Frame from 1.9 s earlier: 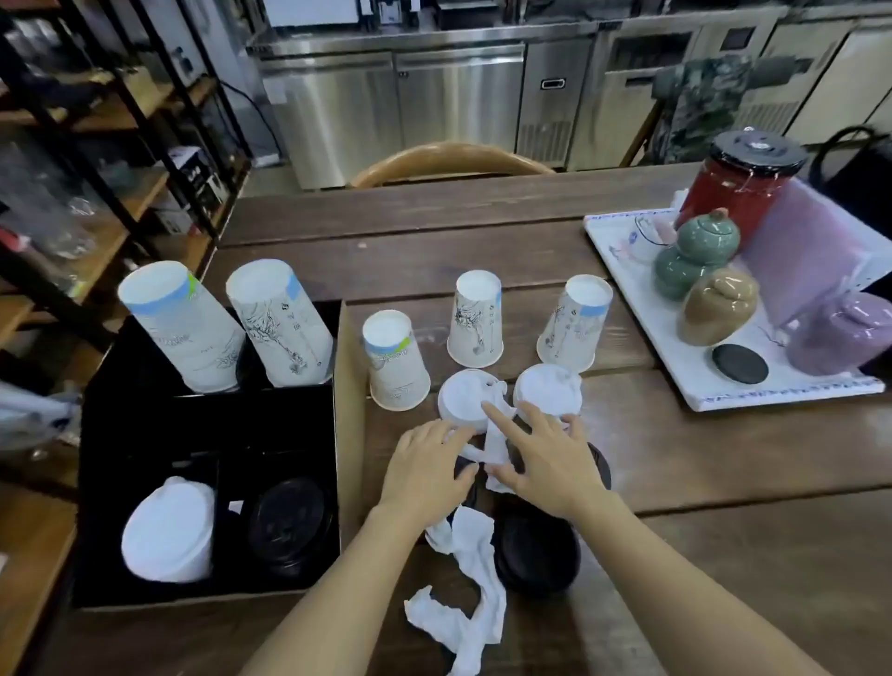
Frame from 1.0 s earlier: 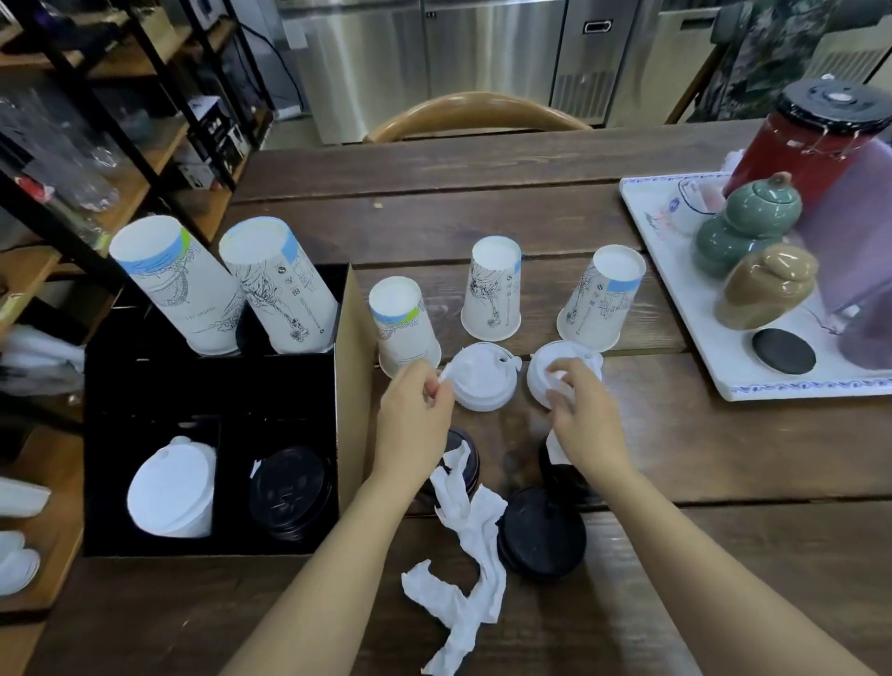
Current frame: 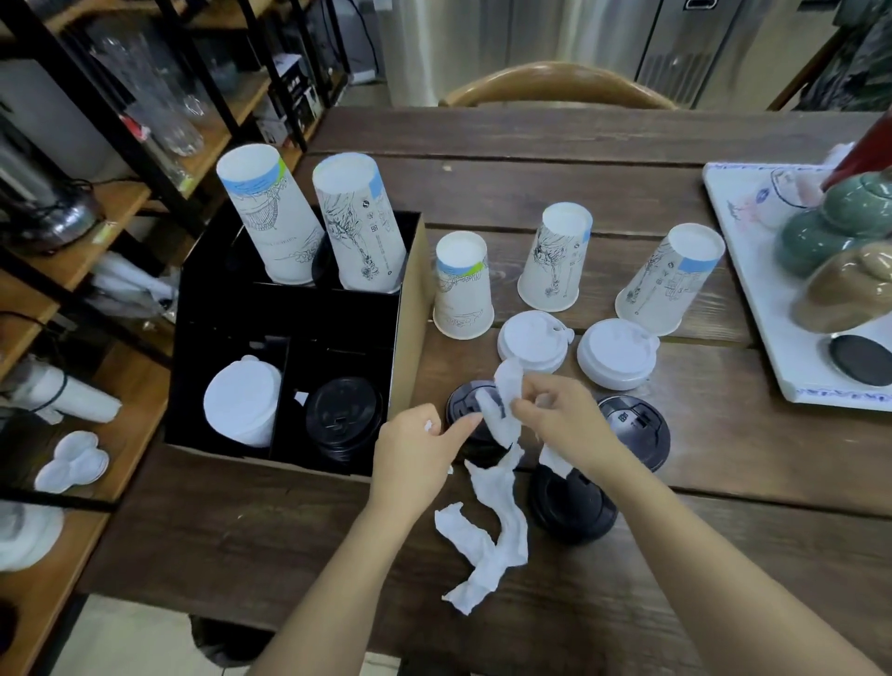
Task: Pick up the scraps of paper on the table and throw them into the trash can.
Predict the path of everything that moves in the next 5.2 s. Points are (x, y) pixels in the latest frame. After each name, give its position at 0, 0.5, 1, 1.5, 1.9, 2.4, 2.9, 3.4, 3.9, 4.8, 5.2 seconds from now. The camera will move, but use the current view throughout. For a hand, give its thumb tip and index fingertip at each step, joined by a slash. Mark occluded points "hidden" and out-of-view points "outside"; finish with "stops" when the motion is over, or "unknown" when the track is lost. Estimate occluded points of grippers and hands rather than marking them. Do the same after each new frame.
white paper scrap: (555, 460) (598, 457) (587, 495) hidden hidden hidden hidden hidden hidden hidden hidden
crumpled white paper scrap: (502, 404) (569, 423) (532, 469) hidden hidden hidden hidden hidden hidden hidden hidden
long white paper strip: (505, 502) (506, 489) (433, 343) (413, 391) (418, 443) (489, 505) (355, 580) outside outside (201, 658) (201, 658)
curved white paper scrap: (474, 557) (474, 557) (474, 557) (449, 531) (512, 438) (516, 441) (423, 505) outside (202, 642) (275, 603) (275, 603)
left hand: (473, 412)/(423, 445) (512, 461)/(479, 473) (386, 356)/(382, 384) (378, 379)/(381, 373) (402, 441)/(403, 433) (520, 494)/(515, 495) (383, 525)/(396, 510) outside (106, 660)/outside (218, 628)/(211, 615) outside
right hand: (514, 406)/(532, 417) (588, 387)/(592, 378) (493, 437)/(553, 439) (460, 530)/(484, 529) (531, 439)/(504, 438) (487, 407)/(483, 394) (404, 481)/(394, 486) outside (190, 626)/(194, 637) (226, 626)/(221, 576) outside

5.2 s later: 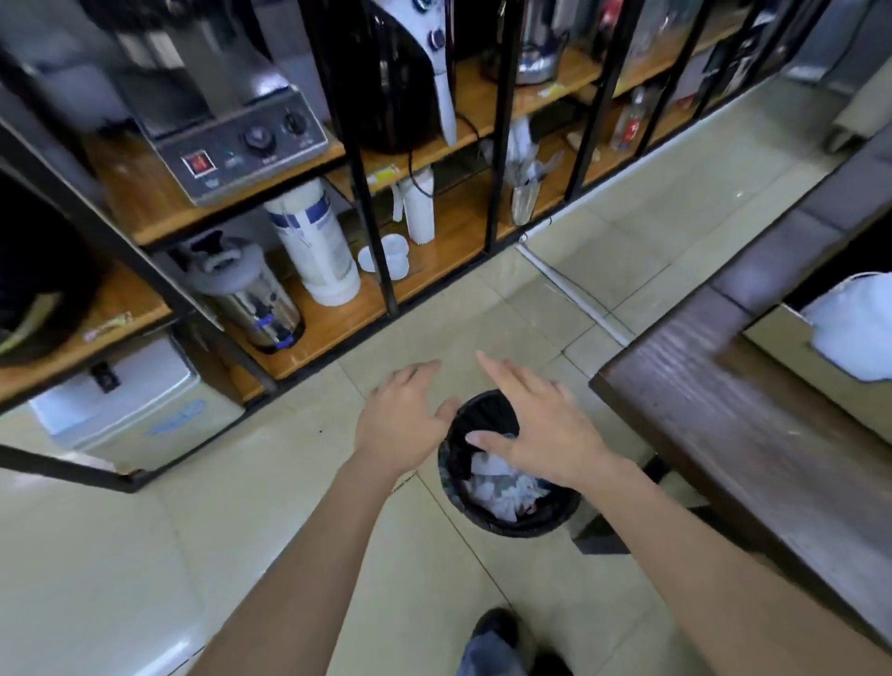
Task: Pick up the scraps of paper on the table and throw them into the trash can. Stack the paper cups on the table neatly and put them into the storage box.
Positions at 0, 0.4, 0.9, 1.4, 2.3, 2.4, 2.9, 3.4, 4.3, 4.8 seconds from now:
left hand: (454, 394)/(438, 355) (646, 225)/(623, 143) outside outside outside outside outside outside outside outside
right hand: (468, 427)/(481, 342) (673, 274)/(752, 85) unknown

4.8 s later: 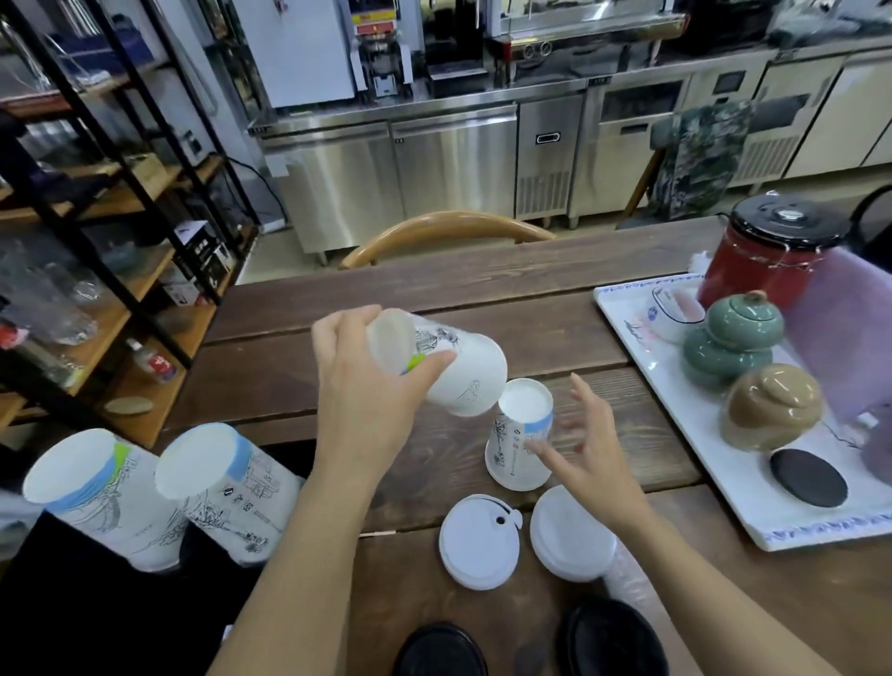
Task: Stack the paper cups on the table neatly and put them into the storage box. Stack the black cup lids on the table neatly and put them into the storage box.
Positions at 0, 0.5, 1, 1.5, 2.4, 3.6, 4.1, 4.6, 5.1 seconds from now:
paper cup with blue band: (521, 429) (521, 429) (513, 475) (498, 462) outside hidden hidden hidden hidden
paper cup with blue and green band: (436, 361) (526, 411) (513, 434) (509, 388) (139, 404) (220, 486) stops
black cup lid: (439, 654) (439, 654) (439, 654) (439, 654) (439, 654) (439, 654) (443, 663) outside outside
left hand: (448, 355)/(388, 306) (553, 412)/(518, 353) (478, 412)/(500, 427) (469, 385)/(485, 391) (86, 441)/(117, 450) outside/(390, 600) outside/(388, 624) outside outside
right hand: (528, 441)/(574, 368) (567, 452)/(599, 388) (506, 482)/(519, 412) (487, 431)/(515, 374) (122, 494)/(173, 366) (412, 613)/(443, 549) outside/(443, 629) outside/(485, 648) outside

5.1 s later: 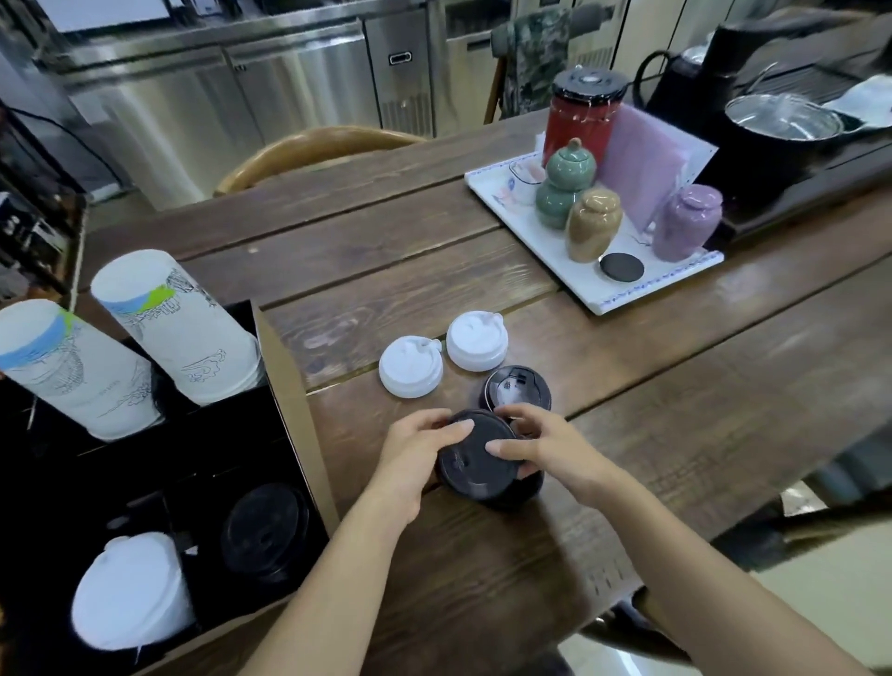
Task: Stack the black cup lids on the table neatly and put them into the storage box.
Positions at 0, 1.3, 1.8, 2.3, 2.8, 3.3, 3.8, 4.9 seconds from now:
black cup lid: (478, 453) (492, 432) (506, 459) (505, 462) (530, 411) (517, 384) (515, 388) (238, 425)
black cup lid: (516, 489) (516, 489) (516, 489) (508, 495) (532, 441) (518, 408) (517, 409) (259, 474)
glossy black cup lid: (516, 392) (516, 392) (516, 392) (516, 392) (516, 392) (516, 392) (517, 418) (267, 484)
left hand: (474, 423)/(461, 411) (475, 426)/(470, 406) (492, 441)/(488, 441) (504, 458)/(491, 456) (519, 407)/(503, 389) (504, 375)/(501, 370) (504, 389)/(505, 383) (207, 437)/(223, 432)
right hand: (481, 445)/(484, 408) (507, 427)/(525, 428) (519, 457)/(545, 471) (519, 453)/(514, 461) (542, 408)/(551, 397) (526, 373)/(538, 372) (525, 378)/(528, 391) (248, 395)/(268, 404)

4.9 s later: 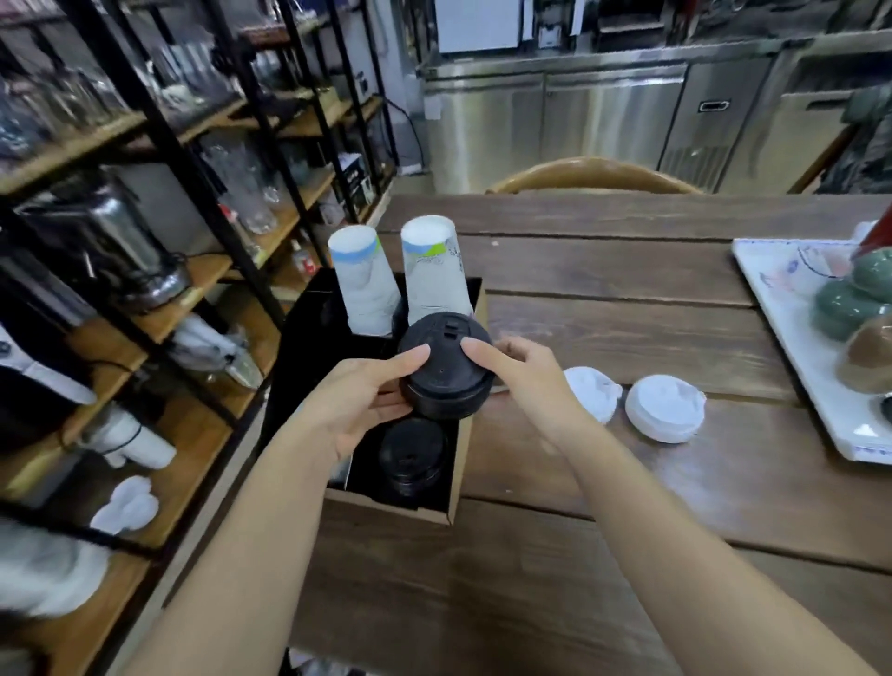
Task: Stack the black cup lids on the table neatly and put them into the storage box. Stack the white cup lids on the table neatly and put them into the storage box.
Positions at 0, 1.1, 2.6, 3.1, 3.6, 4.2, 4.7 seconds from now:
black cup lid: (445, 360) (406, 423) stops
black cup lid: (445, 399) (398, 457) hidden hidden hidden hidden hidden
glossy black cup lid: (445, 410) (331, 472) hidden hidden hidden hidden hidden
white cup lid: (592, 394) (592, 394) (592, 394) (585, 393) (574, 399) (672, 381) (671, 402)
left hand: (429, 355)/(432, 359) (387, 414)/(384, 429) (519, 375)/(510, 328) (569, 391)/(549, 363) (561, 390)/(544, 386) (644, 362)/(643, 363) (665, 381)/(663, 376)
right hand: (462, 342)/(467, 358) (416, 399)/(421, 407) (530, 388)/(560, 370) (568, 408)/(600, 391) (586, 394)/(605, 383) (698, 376)/(715, 371) (695, 399)/(683, 406)

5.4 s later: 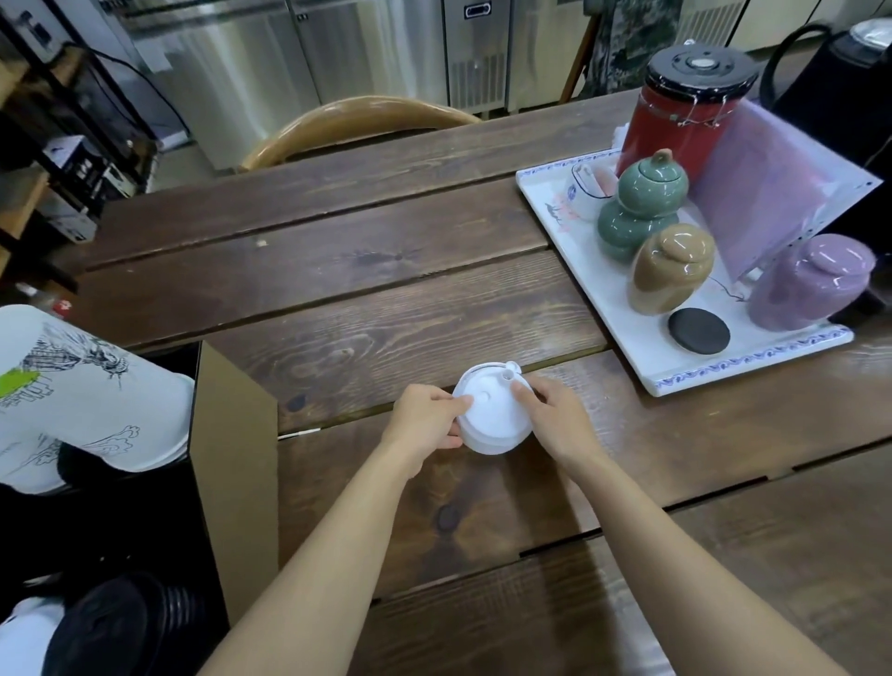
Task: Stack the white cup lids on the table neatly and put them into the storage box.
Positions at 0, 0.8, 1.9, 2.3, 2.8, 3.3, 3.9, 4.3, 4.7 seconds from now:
white cup lid: (493, 404) (488, 399) (502, 426) (483, 436) (446, 448) (356, 467) outside outside outside
white cup lid: (493, 442) (489, 436) (505, 466) (487, 478) (452, 492) (371, 523) outside outside outside
left hand: (468, 394)/(462, 400) (459, 388)/(453, 387) (497, 422)/(478, 399) (487, 430)/(478, 407) (435, 438)/(440, 411) (366, 476)/(355, 430) outside outside outside
right hand: (514, 381)/(508, 404) (503, 372)/(491, 375) (501, 395)/(495, 389) (486, 402)/(476, 397) (450, 410)/(437, 405) (360, 414)/(353, 410) outside outside outside

